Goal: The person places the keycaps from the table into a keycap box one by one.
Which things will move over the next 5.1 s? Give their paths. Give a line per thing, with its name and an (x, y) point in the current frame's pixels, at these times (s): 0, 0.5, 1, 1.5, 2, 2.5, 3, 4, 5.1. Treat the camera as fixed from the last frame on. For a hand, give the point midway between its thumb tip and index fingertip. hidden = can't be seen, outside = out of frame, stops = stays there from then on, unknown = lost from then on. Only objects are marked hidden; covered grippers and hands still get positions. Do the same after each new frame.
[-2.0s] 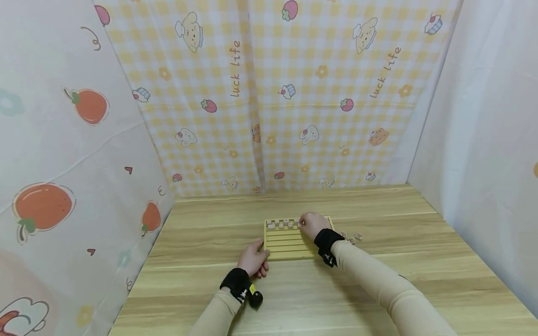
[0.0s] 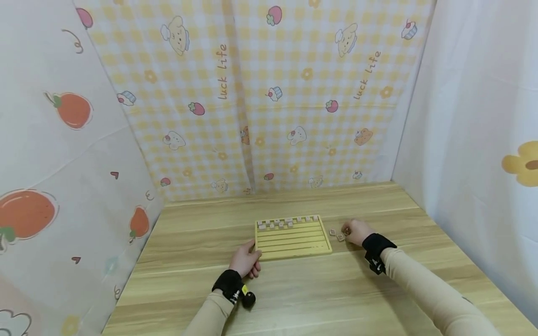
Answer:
small pale keycap: (346, 232) (333, 211) (315, 198) (310, 201) (301, 219) stops
small pale keycap: (332, 232) (332, 232) (332, 232) hidden hidden hidden hidden hidden (323, 214)
right hand: (344, 237) (330, 210) (312, 199) (304, 203) (297, 220) (297, 225) (296, 226) (310, 221) (319, 214)

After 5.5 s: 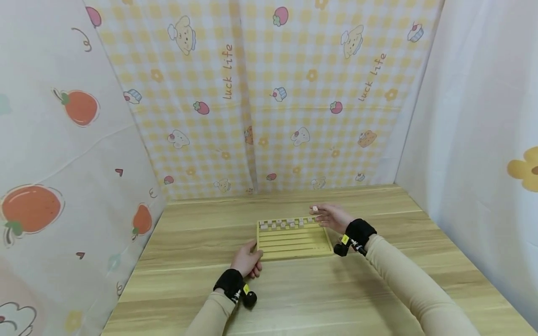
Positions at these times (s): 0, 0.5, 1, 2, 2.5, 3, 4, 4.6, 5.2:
small pale keycap: (314, 208) (318, 212) (313, 217) (310, 221) stops
small pale keycap: (341, 240) (341, 240) (341, 240) (341, 240) (341, 240) (341, 240) (341, 240) (341, 237) (335, 218)
right hand: (312, 207) (313, 212) (309, 218) (307, 223) (308, 225) (306, 224) (328, 228) (335, 242) (328, 221)

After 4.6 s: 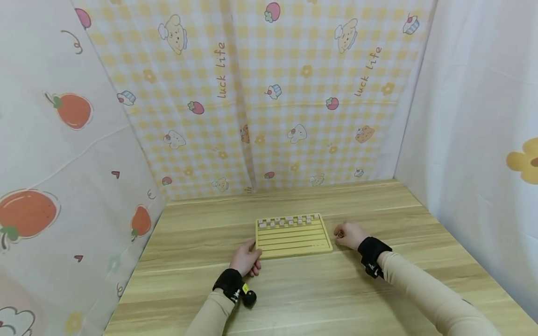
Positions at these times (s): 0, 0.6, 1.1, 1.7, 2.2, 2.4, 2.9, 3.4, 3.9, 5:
small pale keycap: (340, 234) (333, 215) (318, 202) (314, 199) (317, 207) (317, 212) (316, 215) (319, 216) stops
right hand: (334, 240) (327, 218) (315, 201) (314, 197) (315, 208) (315, 212) (314, 213) (313, 214) (315, 218) (311, 223)

